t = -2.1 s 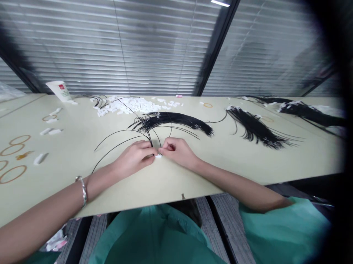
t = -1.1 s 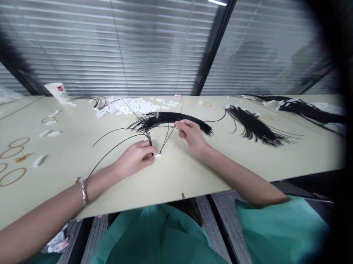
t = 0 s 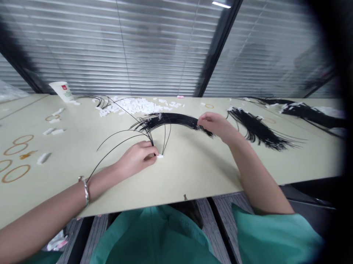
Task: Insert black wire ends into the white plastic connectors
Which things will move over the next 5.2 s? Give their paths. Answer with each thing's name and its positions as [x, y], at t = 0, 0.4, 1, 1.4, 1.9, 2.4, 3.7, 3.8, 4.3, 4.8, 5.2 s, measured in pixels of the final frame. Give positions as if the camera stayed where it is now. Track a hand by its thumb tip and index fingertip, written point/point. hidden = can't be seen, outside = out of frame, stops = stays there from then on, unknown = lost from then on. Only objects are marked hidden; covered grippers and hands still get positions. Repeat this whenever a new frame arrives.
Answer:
single black wire: [179, 123] [195, 103] [166, 151] [163, 149] [178, 123] [192, 164] [164, 131] [164, 131] [164, 131] [160, 132] [183, 125]
right hand: [201, 125]/[201, 126] [222, 108]/[221, 105] [185, 151]/[175, 149] [185, 151]/[183, 155] [200, 123]/[195, 125] [173, 139]/[173, 137] [164, 148]/[164, 151] [164, 148]/[164, 151] [163, 149]/[164, 152] [163, 151]/[165, 152] [189, 117]/[185, 118]

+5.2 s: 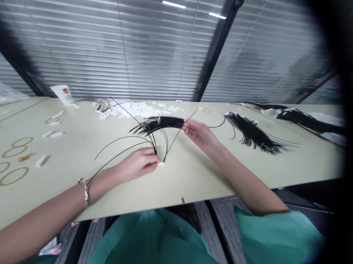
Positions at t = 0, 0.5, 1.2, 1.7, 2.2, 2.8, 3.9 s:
single black wire: [181, 129] [173, 131] [169, 131] hidden hidden hidden hidden
single black wire: hidden hidden [184, 116] [217, 136] [199, 159] [158, 195] [170, 189]
left hand: [157, 164]/[161, 164] [157, 165]/[162, 165] [155, 165]/[160, 166] [153, 161]/[157, 161] stops
right hand: [187, 121]/[183, 122] [189, 135]/[184, 132] [202, 122]/[197, 117] [186, 128]/[182, 127] [162, 153]/[163, 151] [162, 155]/[163, 154] [163, 156]/[162, 157]

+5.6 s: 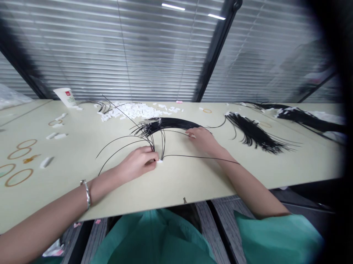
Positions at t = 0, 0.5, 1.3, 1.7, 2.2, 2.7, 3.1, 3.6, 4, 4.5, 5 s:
single black wire: [199, 157] [199, 157] [201, 158] [201, 161] [175, 184] [180, 181] [181, 181] [181, 182] [181, 182] [180, 182] [177, 183]
single black wire: [174, 131] [176, 132] [171, 143] [168, 154] [182, 117] [209, 125] [184, 131] [181, 132] [190, 137] [200, 155] [127, 179]

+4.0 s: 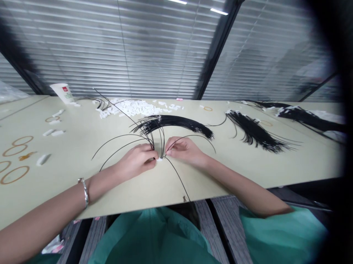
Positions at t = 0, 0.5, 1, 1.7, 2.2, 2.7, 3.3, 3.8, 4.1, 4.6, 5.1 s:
single black wire: [181, 180] [179, 181] [177, 181] [171, 186] stops
single black wire: [192, 135] [201, 153] [126, 177] [163, 189] [185, 134] [179, 183] [175, 185] [175, 185] [175, 185] [175, 185] [172, 186]
single black wire: hidden hidden hidden hidden hidden hidden [177, 129] [178, 125] [231, 83] [186, 135] [189, 142]
right hand: [167, 154]/[168, 154] [164, 154]/[164, 154] [164, 155]/[165, 156] [164, 158]/[168, 159] [207, 116]/[201, 112] [194, 131]/[193, 134] [199, 134]/[197, 134] [196, 131]/[195, 132] [236, 101]/[225, 95] [162, 151]/[161, 153] [162, 156]/[163, 159]

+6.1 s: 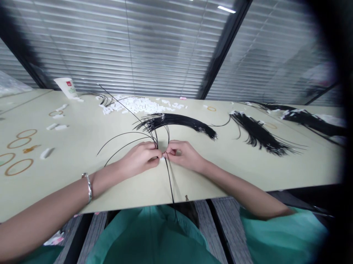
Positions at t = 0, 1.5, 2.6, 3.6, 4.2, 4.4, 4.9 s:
single black wire: [176, 183] [145, 185] [144, 184] [152, 188] [190, 170] [191, 174] [150, 185]
right hand: [166, 154]/[171, 157] [166, 156]/[164, 156] [167, 156]/[166, 155] [164, 154]/[164, 157] [167, 154]/[167, 156] [168, 154]/[168, 155] [166, 153]/[165, 153]

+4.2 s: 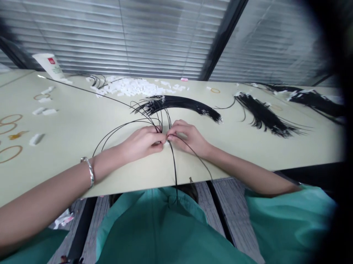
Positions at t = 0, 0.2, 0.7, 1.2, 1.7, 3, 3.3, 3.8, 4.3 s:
white connector with black wires: [167, 142] [166, 143] [166, 142] [165, 142] [164, 142] [160, 136] [161, 137] [168, 139] [171, 135]
single black wire: [194, 153] [196, 156] [151, 169] [181, 157] [168, 171] hidden hidden hidden hidden
left hand: [162, 144]/[162, 146] [162, 144]/[161, 145] [161, 144]/[160, 144] [160, 144]/[160, 144] [161, 144]/[159, 144] [156, 139]/[156, 122] [155, 141]/[162, 135] [166, 144]/[166, 143] [163, 139]/[169, 135]
right hand: [169, 137]/[169, 139] [170, 137]/[170, 138] [168, 136]/[167, 137] [168, 138]/[166, 139] [169, 139]/[167, 141] [205, 97]/[194, 106] [165, 134]/[162, 129] [163, 140]/[159, 130] [171, 127]/[169, 125]

